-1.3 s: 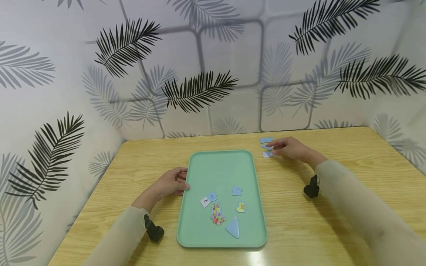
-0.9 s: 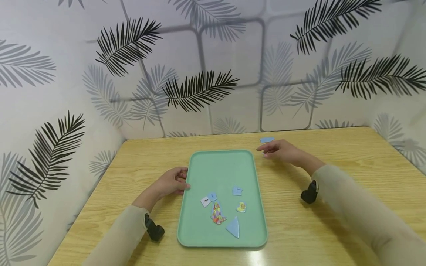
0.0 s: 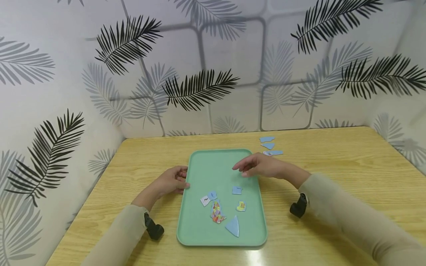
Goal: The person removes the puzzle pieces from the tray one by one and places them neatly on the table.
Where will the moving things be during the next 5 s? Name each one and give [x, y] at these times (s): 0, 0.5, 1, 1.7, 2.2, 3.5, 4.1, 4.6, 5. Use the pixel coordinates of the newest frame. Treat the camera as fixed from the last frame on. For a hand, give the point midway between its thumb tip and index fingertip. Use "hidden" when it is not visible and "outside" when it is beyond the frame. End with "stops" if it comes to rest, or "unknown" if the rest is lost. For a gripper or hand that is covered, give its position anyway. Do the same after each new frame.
small blue square puzzle piece: [237, 191] [237, 191] [237, 191] [237, 190] [237, 190] [250, 171] [267, 162] [274, 159] [274, 159]
right hand: [238, 169] [236, 183] [235, 186] [236, 188] [235, 187] [246, 169] [262, 160] [269, 158] [268, 158]

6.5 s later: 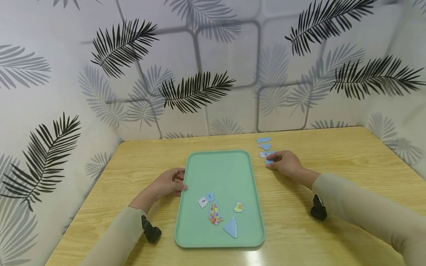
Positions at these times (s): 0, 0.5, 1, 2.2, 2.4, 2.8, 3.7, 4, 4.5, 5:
right hand: [263, 160] [263, 159] [264, 156] [249, 173] [246, 178] [239, 190] [237, 202] stops

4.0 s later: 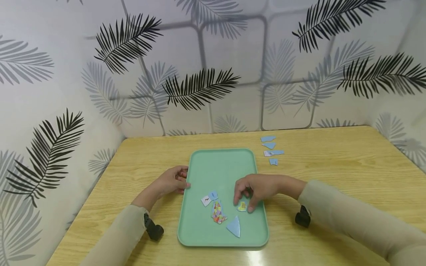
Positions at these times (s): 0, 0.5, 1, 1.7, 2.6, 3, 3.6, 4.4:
small yellow-green puzzle piece: [242, 207] [242, 207] [243, 205] [243, 194] [258, 176] [268, 174] [277, 171] [277, 169]
right hand: [240, 202] [241, 203] [241, 203] [241, 192] [254, 174] [263, 171] [271, 168] [271, 166]

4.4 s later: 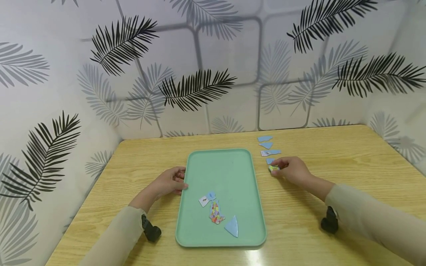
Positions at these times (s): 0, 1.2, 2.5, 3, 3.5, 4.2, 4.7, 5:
right hand: [268, 166] [267, 166] [265, 162] [252, 171] [239, 188] [233, 210] [232, 218] [232, 220]

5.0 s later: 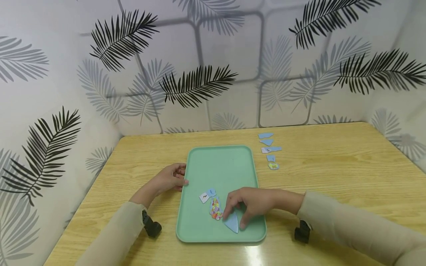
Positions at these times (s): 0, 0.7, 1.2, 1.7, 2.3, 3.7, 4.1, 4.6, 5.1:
large blue triangular puzzle piece: [232, 222] [233, 223] [233, 221] [233, 209] [235, 193] [269, 175] [274, 174] [278, 175] [278, 176]
right hand: [232, 216] [233, 219] [231, 218] [230, 206] [231, 189] [262, 171] [267, 170] [271, 171] [270, 173]

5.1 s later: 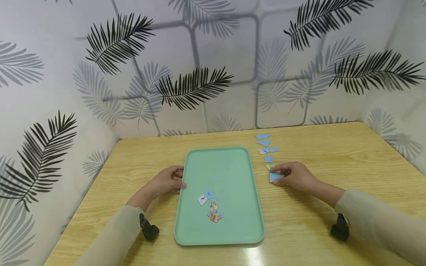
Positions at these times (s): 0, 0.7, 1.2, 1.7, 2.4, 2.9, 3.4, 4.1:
right hand: [268, 173] [268, 174] [268, 174] [268, 174] [268, 168] [254, 168] [232, 176] [217, 188]

